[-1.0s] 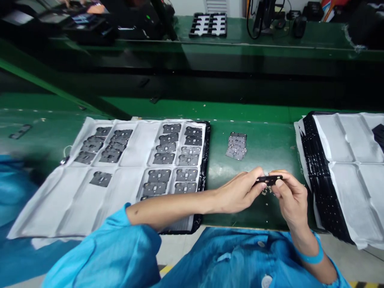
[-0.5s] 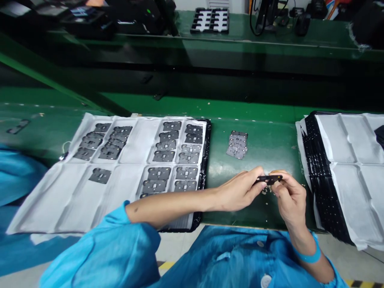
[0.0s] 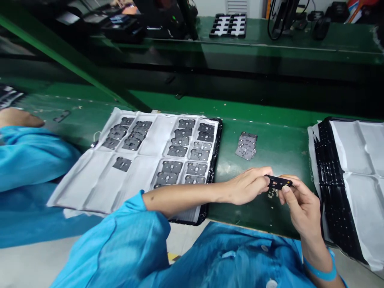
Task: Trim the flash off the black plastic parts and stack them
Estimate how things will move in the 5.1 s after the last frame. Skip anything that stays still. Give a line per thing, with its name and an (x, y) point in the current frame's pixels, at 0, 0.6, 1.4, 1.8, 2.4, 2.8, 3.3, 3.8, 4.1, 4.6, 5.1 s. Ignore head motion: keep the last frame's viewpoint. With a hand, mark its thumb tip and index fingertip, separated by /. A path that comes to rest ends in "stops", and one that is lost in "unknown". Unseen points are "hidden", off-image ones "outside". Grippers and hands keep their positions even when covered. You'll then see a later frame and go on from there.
black plastic plate: (278, 182) (279, 184) (280, 180) (288, 175) (280, 172) (279, 174) (274, 177) (277, 181) (279, 184) (279, 187) (279, 191)
left hand: (269, 180)/(265, 187) (268, 185)/(265, 187) (270, 187)/(272, 186) (259, 184)/(264, 188) (274, 168)/(277, 167) (274, 168)/(277, 170) (270, 167)/(270, 172) (273, 174)/(268, 179) (274, 177)/(268, 183) (275, 181)/(271, 187) (274, 189)/(273, 192)
right hand: (283, 185)/(277, 183) (285, 188)/(278, 185) (284, 185)/(279, 183) (295, 179)/(290, 191) (283, 178)/(275, 185) (281, 181)/(273, 188) (276, 185)/(271, 190) (284, 181)/(280, 178) (286, 182)/(281, 183) (289, 185)/(282, 186) (290, 186)/(285, 192)

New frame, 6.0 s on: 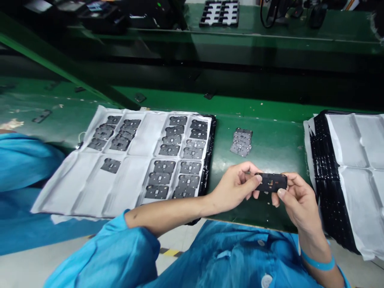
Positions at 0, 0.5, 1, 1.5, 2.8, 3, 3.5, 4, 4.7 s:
black plastic plate: (271, 182) (271, 181) (271, 180) (270, 179) outside outside hidden hidden hidden
stack of black plastic plates: (241, 144) (241, 144) (241, 144) (241, 144) hidden hidden hidden (244, 144) (247, 154)
left hand: (269, 178)/(260, 180) (265, 177)/(261, 178) (267, 174)/(261, 177) (265, 172)/(262, 177) outside outside outside (244, 144)/(247, 130) (243, 159)/(244, 155)
right hand: (276, 188)/(275, 181) (290, 186)/(286, 194) (279, 179)/(276, 176) (278, 179)/(274, 177) (282, 183)/(277, 183) (278, 185)/(274, 183) (284, 183)/(278, 184) (283, 186)/(279, 185) (264, 164)/(263, 154)

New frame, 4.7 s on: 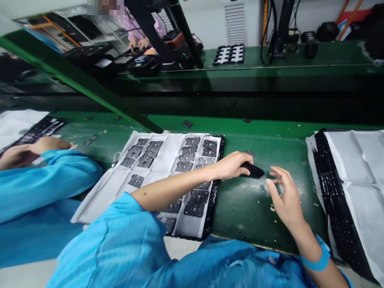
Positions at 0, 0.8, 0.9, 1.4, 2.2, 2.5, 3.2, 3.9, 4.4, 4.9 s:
stack of black plastic plates: (253, 170) (289, 188) (294, 191) (283, 196) (295, 193) (292, 195) (284, 199) (287, 197) (294, 203) (295, 201)
black plastic plate: hidden (311, 168) (333, 151) outside hidden hidden hidden hidden hidden hidden
black plastic plate: hidden hidden hidden hidden (302, 182) (383, 138) outside outside hidden hidden
left hand: (249, 174)/(251, 171) (322, 161)/(318, 159) (345, 145)/(342, 141) outside (313, 179)/(309, 179) outside outside/(382, 138) outside (300, 116)/(297, 112) (288, 120)/(284, 116)

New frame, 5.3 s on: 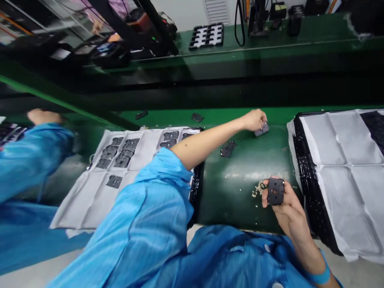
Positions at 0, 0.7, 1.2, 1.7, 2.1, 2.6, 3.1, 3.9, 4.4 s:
stack of black plastic plates: (275, 191) (244, 193) (252, 181) (257, 183) (285, 191) (360, 219) (302, 227) (283, 215) (288, 214)
small bunch of black plastic plates: (227, 149) (227, 149) (234, 147) (245, 183) (269, 178) (337, 200) hidden hidden hidden
black plastic plate: (262, 130) (264, 149) (264, 149) (264, 149) (264, 149) (264, 149) (264, 149) hidden hidden
black plastic plate: hidden hidden hidden hidden hidden hidden (342, 162) outside outside
left hand: (259, 123)/(265, 124) (241, 193)/(240, 191) (233, 156)/(234, 142) (248, 186)/(248, 184) (276, 182)/(270, 187) (349, 217)/(358, 220) (358, 169)/(353, 153) outside outside
right hand: (274, 207)/(272, 182) (241, 196)/(237, 195) (244, 182)/(250, 181) (252, 182)/(251, 188) (285, 192)/(272, 192) (349, 216)/(316, 203) (311, 233)/(294, 231) (279, 215)/(276, 222) (285, 215)/(278, 220)

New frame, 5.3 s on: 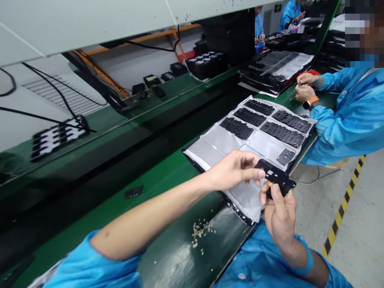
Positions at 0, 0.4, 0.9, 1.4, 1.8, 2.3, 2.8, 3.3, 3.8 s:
stack of black plastic plates: (282, 186) (264, 200) (262, 199) (265, 184) (265, 186) (265, 185) (273, 172) (276, 149) (277, 152)
black plastic plate: (269, 171) (285, 146) (285, 151) (283, 154) (284, 153) (283, 154) (283, 154) hidden hidden
left hand: (274, 178)/(259, 178) (282, 143)/(285, 145) (284, 151)/(287, 151) (290, 153)/(276, 151) (285, 156)/(279, 155) (280, 157)/(275, 155) (279, 168)/(267, 168) (281, 149)/(276, 146) (272, 149)/(272, 148)
right hand: (274, 183)/(268, 187) (254, 200)/(248, 209) (254, 200)/(247, 204) (261, 186)/(257, 180) (260, 189)/(255, 185) (260, 188)/(256, 186) (264, 179)/(265, 169) (262, 185)/(262, 170) (253, 198)/(248, 197)

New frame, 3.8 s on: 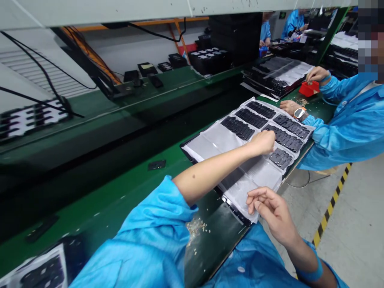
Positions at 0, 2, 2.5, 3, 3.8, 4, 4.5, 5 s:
black plastic plate: hidden (170, 192) (170, 192) (170, 192) (175, 191) (166, 224) (155, 251) (139, 284)
black plastic plate: hidden (169, 157) (165, 171) (149, 208) (148, 212) stops
left hand: (272, 153)/(272, 152) (175, 158)/(174, 149) (172, 170)/(170, 173) (157, 210)/(158, 200) (175, 197)/(171, 199) (171, 224)/(168, 229) (163, 255)/(166, 268) outside

